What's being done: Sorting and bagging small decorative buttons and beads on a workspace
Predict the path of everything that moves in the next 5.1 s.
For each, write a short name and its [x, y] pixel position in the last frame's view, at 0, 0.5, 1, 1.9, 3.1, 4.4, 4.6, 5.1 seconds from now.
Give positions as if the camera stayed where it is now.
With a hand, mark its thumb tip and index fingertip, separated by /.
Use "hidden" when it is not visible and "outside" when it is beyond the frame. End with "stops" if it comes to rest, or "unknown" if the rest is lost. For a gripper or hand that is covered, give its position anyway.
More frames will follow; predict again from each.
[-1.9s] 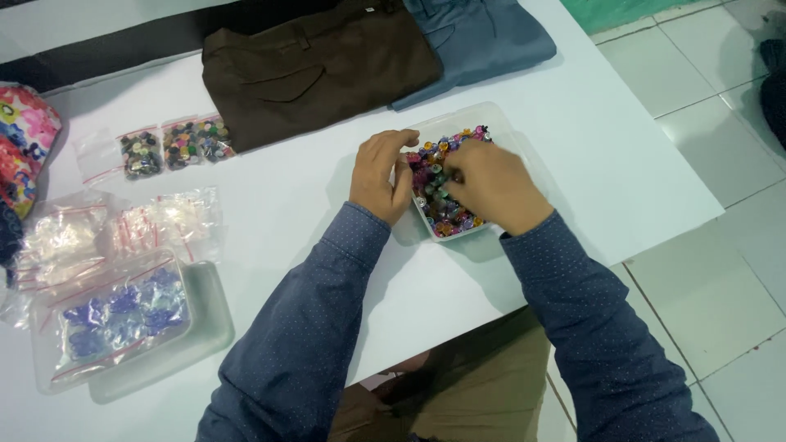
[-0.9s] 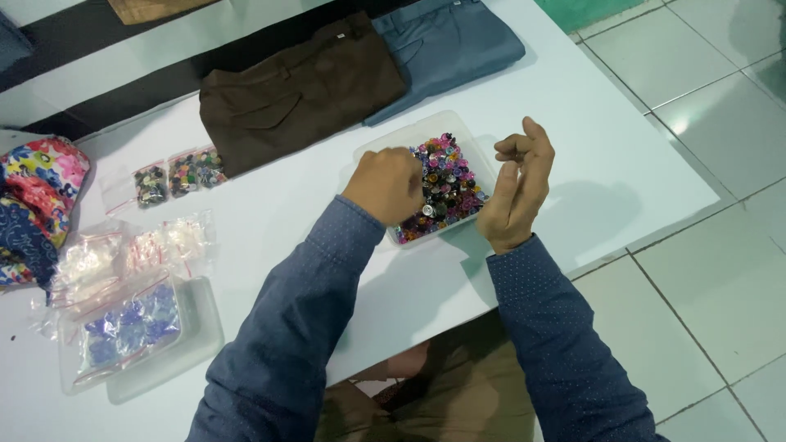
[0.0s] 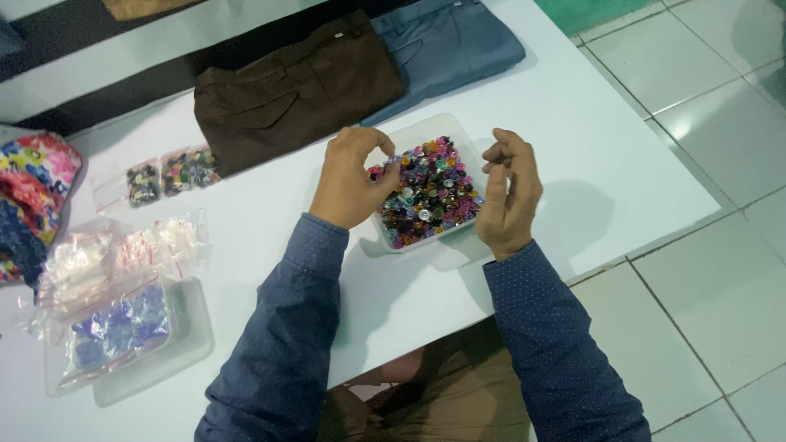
small purple button: [395, 160] [382, 158] [381, 159] [381, 159] [379, 159] hidden hidden [347, 173]
left hand: [395, 165]/[390, 155] [381, 160]/[382, 150] [381, 166]/[381, 155] [382, 167]/[381, 154] [378, 166]/[379, 152] [383, 178]/[392, 172] [386, 174]/[393, 166] [346, 183]/[347, 167]
right hand: [500, 168]/[495, 132] [481, 160]/[476, 138] [466, 185]/[452, 175] [428, 171]/[423, 160] [419, 162]/[417, 152] [417, 174]/[412, 162] [417, 166]/[414, 153] [362, 174]/[351, 160]

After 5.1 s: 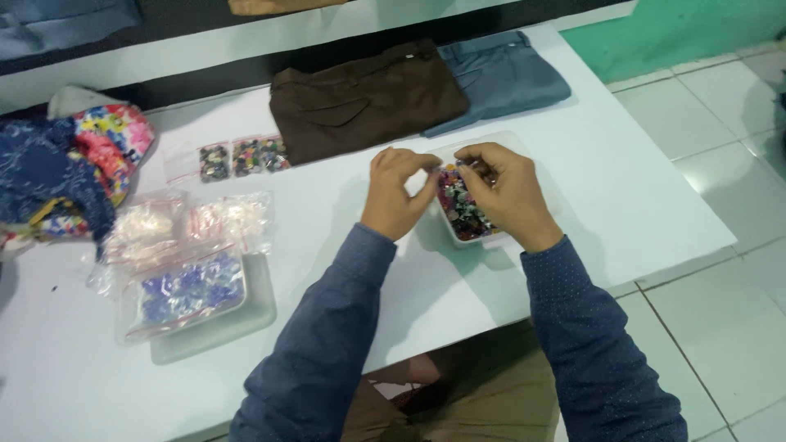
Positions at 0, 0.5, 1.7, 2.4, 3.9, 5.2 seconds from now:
small purple button: [437, 168] [339, 196] [346, 199] stops
small purple button: [458, 162] [352, 193] stops
left hand: [436, 176]/[439, 163] [333, 204]/[336, 200] [346, 208]/[336, 185] [433, 210]/[444, 198] [466, 176]/[483, 168] [451, 160]/[475, 144]
right hand: [464, 167]/[456, 154] [355, 196]/[349, 192] [362, 210]/[363, 174] [530, 197]/[527, 185] [510, 179]/[499, 171] [478, 185]/[478, 174]

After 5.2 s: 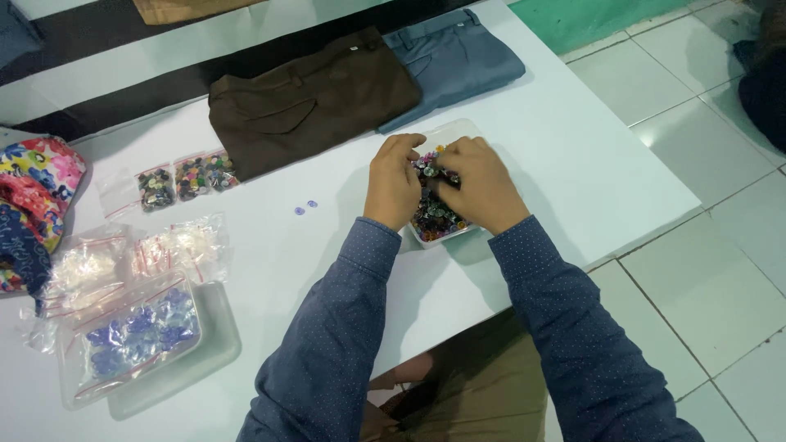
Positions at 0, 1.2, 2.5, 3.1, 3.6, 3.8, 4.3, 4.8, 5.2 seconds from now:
left hand: [402, 159]/[424, 139] [415, 177]/[433, 173] [390, 148]/[415, 136] [427, 162]/[434, 158] [430, 177]/[435, 174] [446, 174]/[459, 171] [436, 167]/[442, 166] [436, 164]/[446, 158] [432, 168]/[438, 159]
right hand: [435, 181]/[433, 170] [463, 173]/[441, 149] [450, 169]/[436, 166] [482, 153]/[468, 148] [501, 145]/[482, 135] [503, 144]/[483, 135] [515, 144]/[493, 125] [498, 147]/[481, 138] [487, 161]/[480, 152]

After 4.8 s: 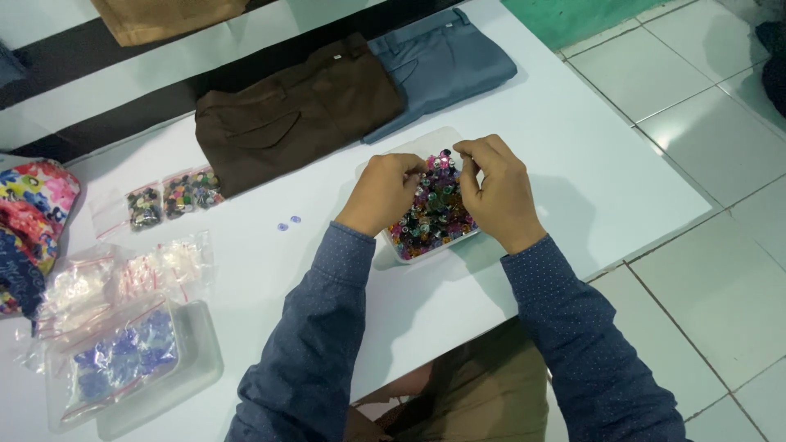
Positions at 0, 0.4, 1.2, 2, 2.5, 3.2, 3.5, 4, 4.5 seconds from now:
small purple button: hidden hidden hidden [379, 187] [281, 247] stops
small purple button: hidden hidden hidden [396, 181] [304, 236] [296, 237] stops
left hand: [414, 176]/[425, 168] [411, 179]/[418, 170] [418, 191]/[423, 186] [380, 194]/[374, 186] [281, 259]/[277, 248] [280, 252]/[278, 244] [279, 244]/[272, 237] [318, 241]/[322, 228] [370, 219]/[385, 206]
right hand: [473, 158]/[454, 149] [466, 171]/[459, 162] [453, 174]/[445, 170] [399, 189]/[394, 177] [298, 244]/[298, 237] [295, 243]/[294, 237] [297, 248]/[296, 234] [387, 226]/[381, 217] [410, 219]/[395, 215]

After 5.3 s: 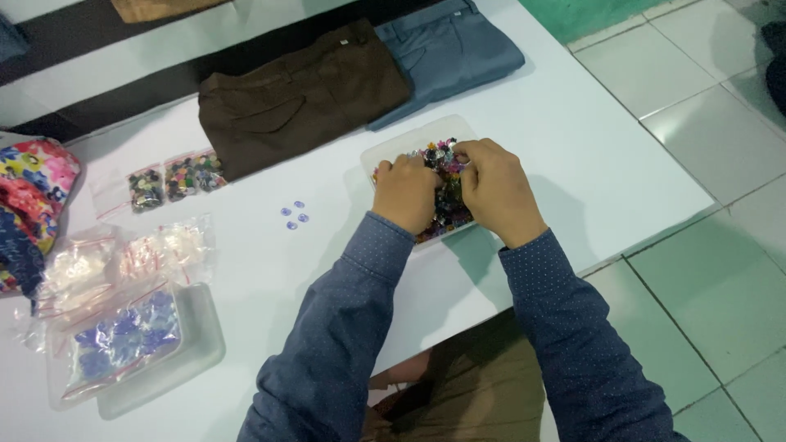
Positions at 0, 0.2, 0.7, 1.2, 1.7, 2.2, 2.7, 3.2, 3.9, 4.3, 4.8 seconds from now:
left hand: [424, 192]/[431, 192] [427, 196]/[438, 196] [403, 167]/[407, 155] [374, 174]/[377, 167] [367, 175]/[376, 162] [367, 175]/[374, 165] [365, 175]/[375, 163] [380, 171]/[386, 156] [420, 175]/[426, 162] [396, 175]/[401, 169] [438, 202]/[430, 164]
right hand: [473, 161]/[454, 151] [472, 161]/[453, 150] [462, 166]/[445, 155] [418, 212]/[424, 192] [389, 211]/[399, 188] [415, 179]/[413, 160] [410, 175]/[406, 170] [431, 165]/[426, 165] [448, 159]/[434, 147] [455, 165]/[446, 155] [464, 151]/[446, 141]

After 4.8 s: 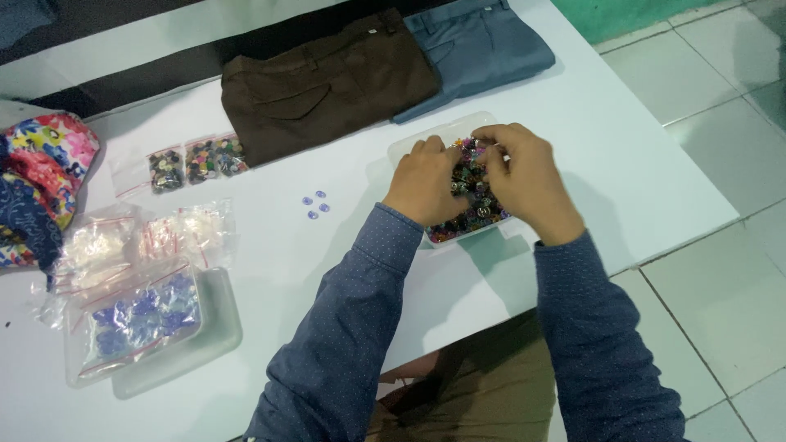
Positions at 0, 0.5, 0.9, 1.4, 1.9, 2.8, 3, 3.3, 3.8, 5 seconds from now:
left hand: [462, 199]/[455, 160] [424, 161]/[430, 149] [458, 206]/[451, 178] [419, 163]/[424, 149] [448, 220]/[440, 198] [421, 175]/[427, 170] [416, 179]/[420, 178] [422, 183]/[426, 184] [432, 176]/[438, 168] [420, 178]/[425, 169]
right hand: [495, 149]/[476, 137] [487, 190]/[463, 182] [516, 160]/[503, 125] [518, 151]/[501, 129] [508, 150]/[484, 144] [502, 150]/[479, 149] [501, 153]/[479, 149] [498, 155]/[480, 150] [483, 163]/[473, 152] [470, 169]/[458, 136]

